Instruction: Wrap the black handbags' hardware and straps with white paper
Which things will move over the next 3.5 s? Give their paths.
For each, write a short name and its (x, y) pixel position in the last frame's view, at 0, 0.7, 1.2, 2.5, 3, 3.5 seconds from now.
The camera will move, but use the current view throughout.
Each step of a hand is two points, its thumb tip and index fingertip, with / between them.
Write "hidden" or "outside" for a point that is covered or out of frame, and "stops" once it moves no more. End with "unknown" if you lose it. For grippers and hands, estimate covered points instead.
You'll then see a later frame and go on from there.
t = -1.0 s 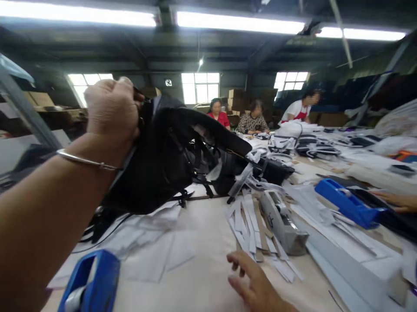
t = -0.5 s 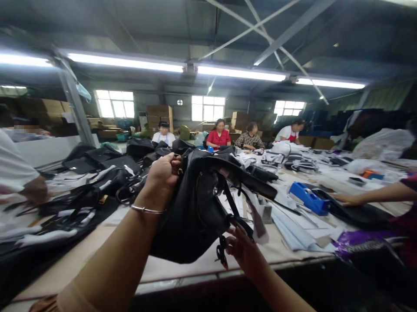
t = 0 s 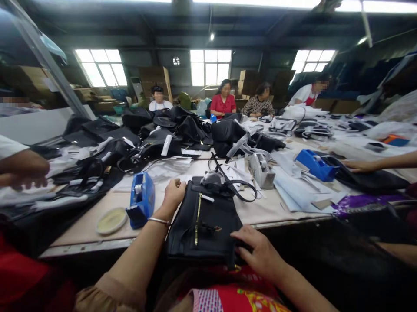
black handbag: (205, 221) (204, 229) (191, 232) (181, 228) (174, 223) (176, 224)
white wrapping paper: hidden hidden hidden hidden (161, 189) (208, 196)
left hand: (189, 183)/(185, 181) (216, 212)/(217, 218) (218, 209)/(222, 218) (206, 215)/(216, 226) (206, 222)/(209, 230) (200, 213)/(208, 220)
right hand: (239, 248)/(231, 239) (229, 223)/(232, 237) (226, 219)/(224, 226) (203, 211)/(212, 222) (165, 192)/(159, 190) (209, 188)/(209, 191)

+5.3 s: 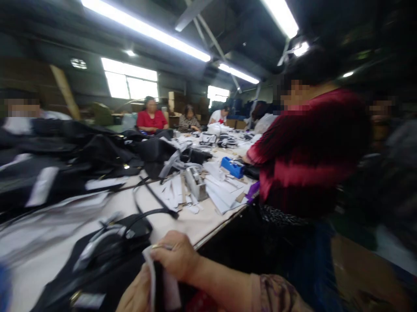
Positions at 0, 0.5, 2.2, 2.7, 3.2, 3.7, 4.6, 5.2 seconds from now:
black handbag: (98, 273) outside hidden outside outside outside outside outside
white wrapping paper: (162, 279) (152, 297) hidden (158, 276) (160, 277) (148, 308) (166, 285) (165, 285)
left hand: (177, 272)/(176, 251) (146, 272)/(160, 278) unknown
right hand: (150, 256)/(165, 267) (161, 270)/(151, 263) (197, 191)/(198, 193) (163, 273)/(169, 285) (162, 274)/(171, 282) (157, 276)/(158, 275) (167, 256)/(174, 267) (160, 300)/(161, 299)

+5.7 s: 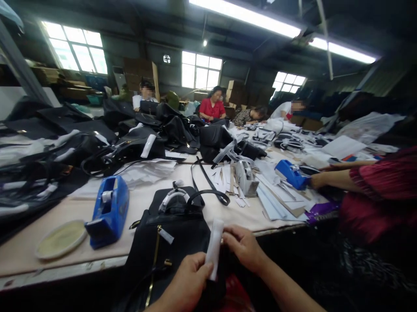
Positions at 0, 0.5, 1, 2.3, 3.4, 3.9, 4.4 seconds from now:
black handbag: (171, 251) (171, 251) (172, 250) (168, 254) (174, 263) (148, 287) (146, 279)
white wrapping paper: (214, 248) (215, 248) (216, 248) (216, 248) (216, 254) (214, 237) (214, 237)

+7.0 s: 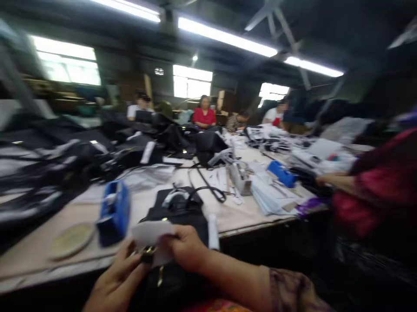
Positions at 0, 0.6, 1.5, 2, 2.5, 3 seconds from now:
black handbag: (176, 234) (174, 242) (166, 269) (168, 272) (167, 271) (165, 274)
white wrapping paper: (154, 239) (145, 260) (148, 267) (148, 260) stops
left hand: (155, 258)/(155, 251) (138, 253)/(124, 234) (145, 257)/(146, 260) (145, 250)/(148, 242) (147, 248)/(149, 239) (145, 243)/(155, 248)
right hand: (154, 247)/(150, 251) (144, 259)/(141, 260) (145, 250)/(149, 246) (146, 234)/(150, 230) (144, 231)/(147, 233) (146, 228)/(149, 230)

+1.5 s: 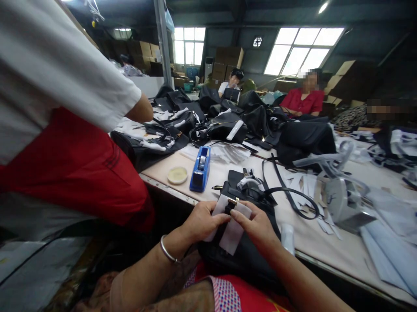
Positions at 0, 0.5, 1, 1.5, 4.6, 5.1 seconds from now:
black handbag: (244, 238) (247, 242) (249, 242) (248, 244) (257, 230) (249, 226)
white wrapping paper: (229, 225) (231, 220) (234, 218) (235, 220) (243, 214) (253, 220)
left hand: (229, 216)/(227, 218) (232, 212)/(233, 207) (234, 212)/(236, 206) (238, 208)/(238, 215) (249, 219)/(243, 223) (247, 226)/(246, 229)
right hand: (231, 212)/(230, 209) (236, 201)/(234, 198) (237, 198)/(234, 200) (240, 197)/(236, 198) (372, 215)/(371, 219) (252, 219)/(254, 235)

